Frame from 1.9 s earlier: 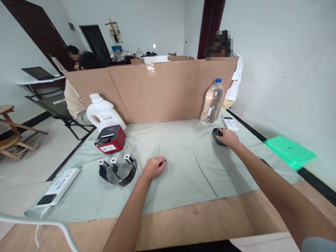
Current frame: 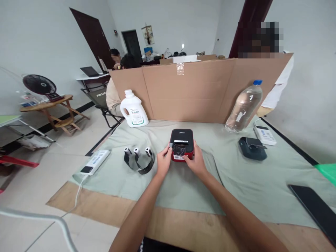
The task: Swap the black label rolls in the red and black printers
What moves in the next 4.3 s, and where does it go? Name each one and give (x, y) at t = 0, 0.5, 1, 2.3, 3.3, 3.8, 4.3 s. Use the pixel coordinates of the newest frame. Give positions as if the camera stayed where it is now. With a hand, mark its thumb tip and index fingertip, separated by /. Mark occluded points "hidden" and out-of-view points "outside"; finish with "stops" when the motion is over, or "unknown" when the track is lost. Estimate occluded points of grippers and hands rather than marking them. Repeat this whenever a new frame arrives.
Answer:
left hand: (171, 148)/(172, 143) (169, 150)/(170, 144) (169, 150)/(173, 149) stops

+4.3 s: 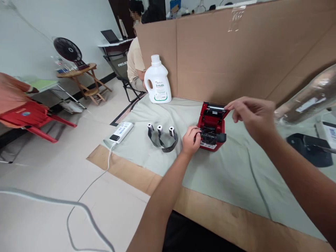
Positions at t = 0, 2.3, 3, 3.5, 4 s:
black label roll: (151, 131) hidden hidden (196, 107) (213, 129)
black label roll: (210, 129) (134, 126) (134, 139) stops
right hand: (238, 102)/(230, 107) (133, 128)/(133, 126) (149, 127)/(151, 125) (202, 111)/(202, 104) (220, 124)/(213, 121)

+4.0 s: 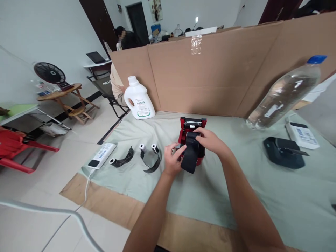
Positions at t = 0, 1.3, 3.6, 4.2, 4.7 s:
red and black label printer: (192, 139) (192, 142) (140, 123) stops
small black label printer: (284, 153) (284, 153) (284, 153) (283, 153) (196, 143)
left hand: (183, 153)/(185, 146) (187, 158)/(191, 154) (129, 123)/(131, 122) (224, 204)/(228, 182) (222, 203)/(225, 182)
right hand: (197, 137)/(192, 135) (207, 122)/(204, 120) (145, 130)/(150, 116) (267, 145)/(281, 143) (190, 140)/(195, 135)

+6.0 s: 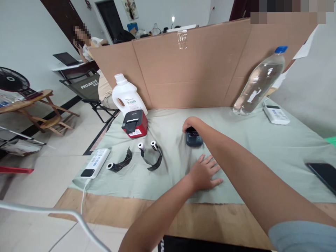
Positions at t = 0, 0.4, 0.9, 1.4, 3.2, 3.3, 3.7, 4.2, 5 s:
black label roll: (142, 150) (142, 150) (142, 150) (142, 150) (142, 150) (145, 148) (153, 145) (165, 139) (192, 132)
black label roll: hidden hidden hidden hidden (151, 138) (131, 154) (129, 166) stops
left hand: (223, 181)/(220, 168) (223, 181)/(221, 168) (223, 181)/(221, 169) (224, 181)/(223, 164) (221, 179)/(221, 165) (218, 178)/(221, 165) (217, 177)/(221, 164) (221, 179)/(222, 166) (194, 133)/(193, 120)
right hand: (183, 132)/(187, 129) (185, 134)/(190, 132) (186, 134)/(190, 132) (186, 132)/(191, 131) (152, 135)/(153, 134) (126, 158)/(128, 156) (127, 156)/(132, 151) (168, 141)/(167, 135) (196, 126)/(187, 122)

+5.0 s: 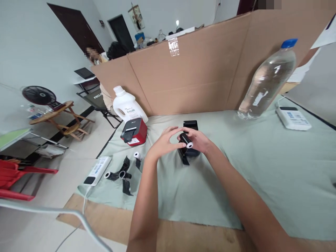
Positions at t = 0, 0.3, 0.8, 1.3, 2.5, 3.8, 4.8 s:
black label roll: (186, 141) (182, 136) (189, 135) (189, 138) (189, 139) (162, 142) (186, 139)
left hand: (185, 144)/(186, 129) (187, 136)/(186, 130) (187, 142)/(182, 134) (189, 149)/(181, 137) (188, 149)/(184, 138) (164, 140)/(166, 138) (184, 143)/(178, 135)
right hand: (188, 136)/(180, 131) (186, 134)/(181, 131) (192, 132)/(187, 129) (192, 132)/(187, 130) (192, 132)/(186, 129) (217, 109)/(206, 106) (192, 135)/(187, 132)

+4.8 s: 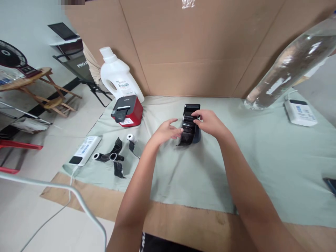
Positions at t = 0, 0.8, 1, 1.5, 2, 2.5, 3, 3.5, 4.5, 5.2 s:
small black label printer: (192, 127) (192, 129) (192, 129) (192, 130) (192, 132) (192, 135) (191, 134) (191, 134) (192, 133) (296, 143)
left hand: (185, 129)/(178, 120) (190, 139)/(187, 124) (190, 138)/(188, 125) (192, 140)/(188, 124) (191, 142)/(183, 125) (193, 147)/(183, 129) (193, 149)/(183, 129) (194, 148)/(181, 130) (190, 149)/(185, 132) (202, 163)/(202, 148)
right hand: (195, 121)/(189, 118) (198, 123)/(192, 120) (197, 124)/(193, 121) (196, 118)/(198, 113) (195, 119)/(199, 116) (194, 125)/(195, 119) (189, 125)/(194, 120) (182, 128)/(195, 118) (185, 135)/(196, 118) (285, 138)/(311, 127)

